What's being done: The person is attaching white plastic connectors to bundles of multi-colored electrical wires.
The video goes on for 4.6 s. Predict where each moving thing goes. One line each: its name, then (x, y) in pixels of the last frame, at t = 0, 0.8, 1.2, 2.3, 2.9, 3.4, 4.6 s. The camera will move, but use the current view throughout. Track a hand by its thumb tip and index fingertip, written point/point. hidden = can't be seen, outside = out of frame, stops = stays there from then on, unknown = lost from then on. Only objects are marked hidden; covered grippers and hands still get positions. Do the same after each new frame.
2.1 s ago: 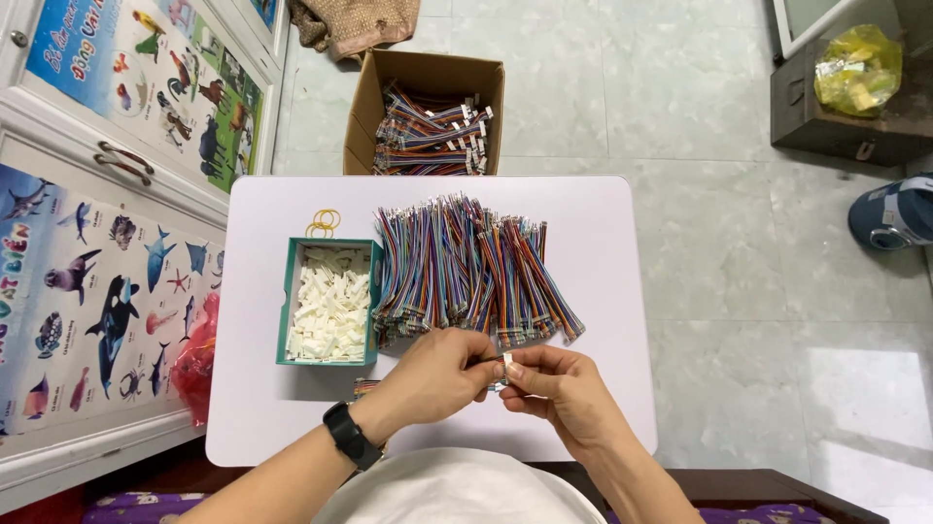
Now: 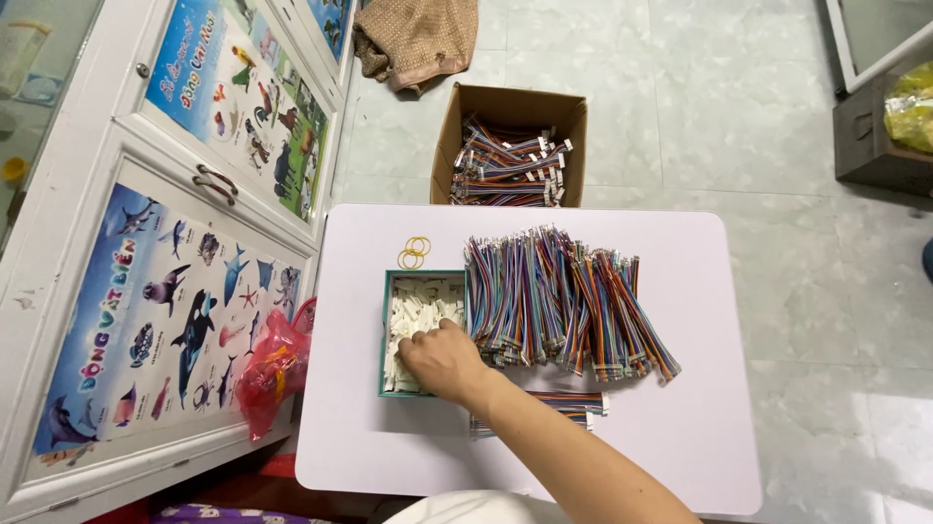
handful of white plastic connectors: hidden (518, 369) (566, 400) (617, 414) (611, 432) (672, 387) (671, 421)
multi-colored wire bundle: hidden hidden hidden (596, 318) (556, 360) (577, 467) (563, 464)
left hand: (291, 522)/outside (458, 340)/(463, 333) (481, 332)/(472, 333) (571, 417)/(580, 437) (561, 335)/(571, 340) (627, 413)/(630, 420) (619, 404)/(620, 416)
right hand: (412, 354)/(416, 355) (515, 323)/(497, 327) (546, 345)/(524, 352) (582, 386)/(572, 394) (577, 442)/(562, 440) (630, 360)/(609, 388) (630, 357)/(657, 398)

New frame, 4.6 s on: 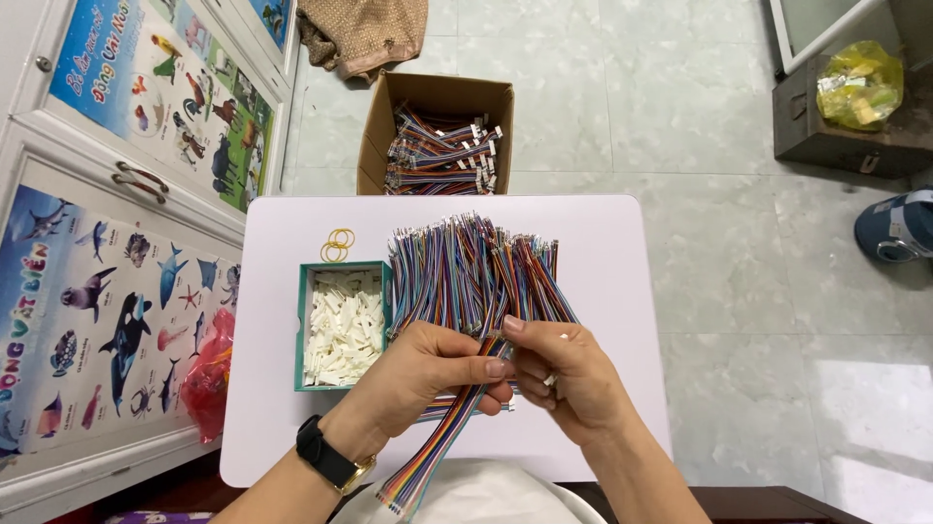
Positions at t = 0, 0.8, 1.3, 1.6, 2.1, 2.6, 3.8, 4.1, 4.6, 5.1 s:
handful of white plastic connectors: (550, 381) (550, 353) (543, 373) (545, 377) (543, 396) (558, 405) (553, 375) (553, 369) (545, 380) (545, 377)
multi-colored wire bundle: (445, 428) (436, 431) (436, 405) (441, 421) (440, 418) (429, 407) (433, 383) (430, 381) (428, 388) (423, 386)
left hand: (498, 368)/(503, 380) (496, 376)/(494, 389) (484, 345)/(499, 353) (496, 385)/(509, 394) (495, 387)/(505, 394) (491, 400)/(487, 415) (491, 390)/(483, 403) (497, 387)/(488, 400) (486, 390)/(473, 413) (487, 384)/(474, 398)
right hand: (516, 323)/(537, 361) (495, 344)/(482, 349) (544, 336)/(501, 319) (522, 350)/(504, 331) (513, 366)/(501, 351) (527, 382)/(511, 374) (515, 376)/(513, 371) (514, 374)/(512, 367) (503, 387)/(496, 380) (509, 378)/(505, 367)

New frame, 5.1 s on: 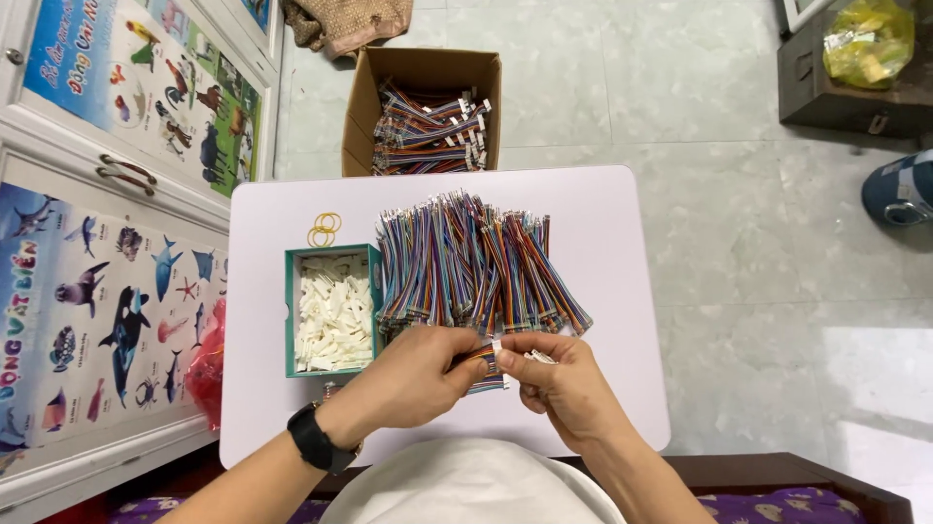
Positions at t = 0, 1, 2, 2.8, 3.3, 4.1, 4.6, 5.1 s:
handful of white plastic connectors: (539, 358) hidden hidden hidden hidden hidden (537, 379) (545, 399)
multi-colored wire bundle: (414, 371) (465, 369) stops
multi-colored wire bundle: hidden (434, 283) (445, 393) (438, 401) (430, 402) (432, 406) (416, 415) (411, 426)
left hand: (479, 367)/(467, 381) (441, 351)/(446, 343) (486, 324)/(498, 323) (484, 335)/(497, 343) (479, 339)/(495, 345) (480, 344)/(495, 344) (471, 364)/(484, 375) (479, 400)/(484, 414)
right hand: (503, 360)/(499, 349) (460, 333)/(452, 342) (528, 304)/(503, 317) (507, 309)/(493, 325) (503, 314)/(496, 336) (501, 323)/(488, 332) (520, 356)/(501, 318) (504, 376)/(488, 357)

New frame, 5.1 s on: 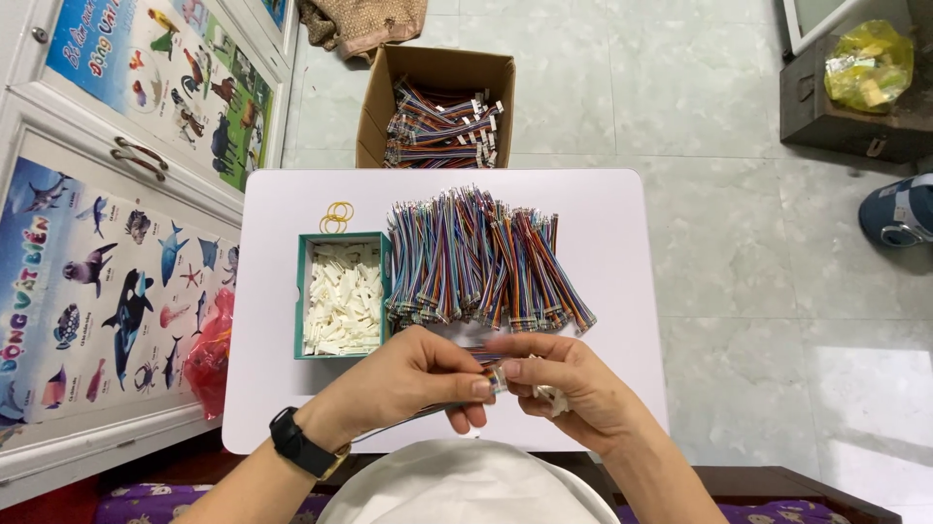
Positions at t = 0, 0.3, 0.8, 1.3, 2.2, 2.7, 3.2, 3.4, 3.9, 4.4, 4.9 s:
handful of white plastic connectors: (550, 393) (554, 397) (561, 404) (558, 404) (540, 389) (545, 380) (550, 365) (547, 358) (555, 399) stops
multi-colored wire bundle: (418, 412) (419, 426) (417, 403) (416, 399) (412, 397) (415, 380) (415, 374) (415, 363) (424, 359) (414, 336) (416, 341)
left hand: (486, 389)/(490, 404) (492, 436)/(488, 445) (487, 395)/(486, 412) (487, 393)/(482, 408) (481, 391)/(474, 402) (479, 382)/(466, 405) (489, 370)/(479, 394) (479, 359)/(464, 386) (480, 381)/(485, 339) (483, 363)/(486, 362) (485, 371)/(500, 354)
right hand: (510, 368)/(494, 350) (499, 396)/(491, 390) (525, 380)/(508, 369) (516, 376)/(503, 368) (503, 376)/(498, 367) (496, 379)/(488, 367) (508, 365)/(504, 358) (504, 355)/(500, 344) (515, 351)/(507, 345) stops

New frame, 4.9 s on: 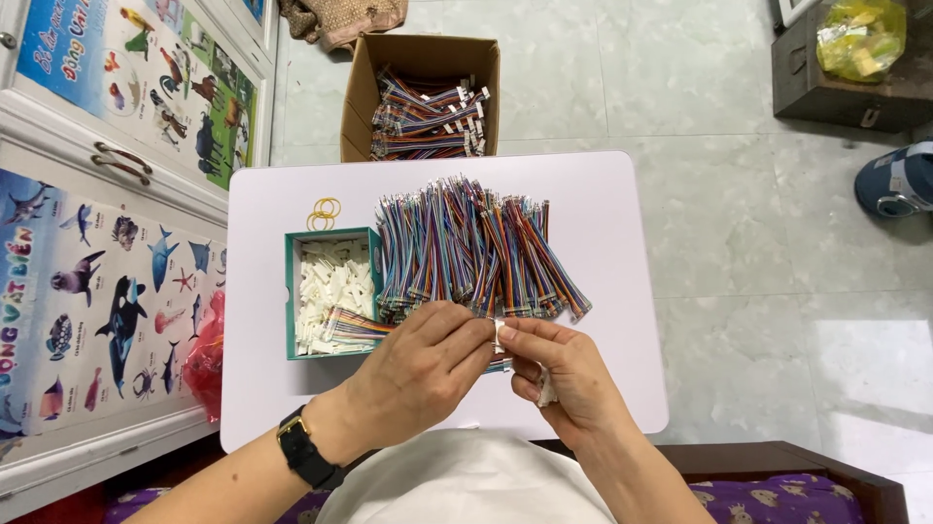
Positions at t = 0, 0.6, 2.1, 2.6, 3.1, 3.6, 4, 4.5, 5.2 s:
handful of white plastic connectors: (547, 386) (539, 389) hidden (575, 349) (558, 383) (566, 372) (574, 362) (564, 366) (552, 350)
multi-colored wire bundle: (408, 333) (413, 333) (448, 357) (436, 353) (436, 353) hidden hidden hidden hidden
multi-colored wire bundle: (560, 274) (560, 274) (556, 274) (530, 260) (492, 308) (480, 380) (472, 384) (460, 371) (438, 393)
left hand: (480, 361)/(494, 343) (475, 358)/(485, 345) (490, 360)/(493, 356) (536, 318)/(546, 335) (470, 232)/(494, 230) (528, 330)/(537, 333) (524, 329)/(536, 335) (511, 316)/(521, 326) (494, 361)/(507, 363)
right hand: (507, 334)/(499, 331) (502, 343)/(495, 337) (580, 310)/(578, 324) (534, 341)/(529, 348) (512, 385)/(509, 395) (540, 298)/(524, 306) (538, 294)/(525, 301) (534, 291)/(515, 301) (539, 325)/(523, 308)

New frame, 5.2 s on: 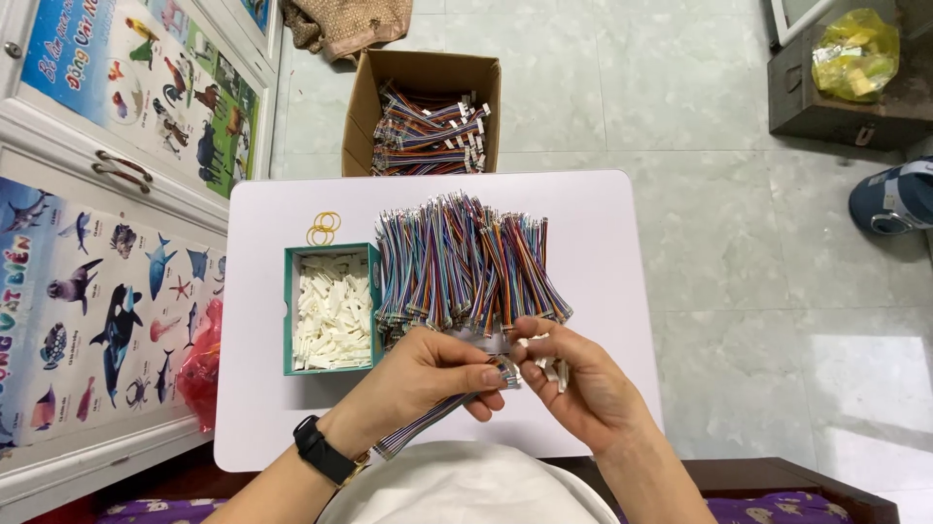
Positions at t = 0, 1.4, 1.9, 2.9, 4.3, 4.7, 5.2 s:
handful of white plastic connectors: (551, 368) (548, 400) (550, 403) (549, 375) hidden hidden hidden
multi-colored wire bundle: (439, 410) (421, 404) (417, 402) (407, 387) (437, 373) stops
multi-colored wire bundle: hidden hidden hidden hidden (547, 279) (543, 269) (539, 258)
left hand: (494, 379)/(507, 381) (494, 397)/(490, 409) (492, 395)/(489, 407) (495, 388)/(485, 405) (479, 388)/(466, 398) (476, 380)/(478, 362) (502, 376)/(504, 368)
right hand: (538, 343)/(522, 325) (527, 375)/(508, 368) (527, 376)/(510, 367) (507, 380)/(505, 373) (556, 329)/(549, 344) (541, 318)/(557, 304) (555, 298)/(559, 301)

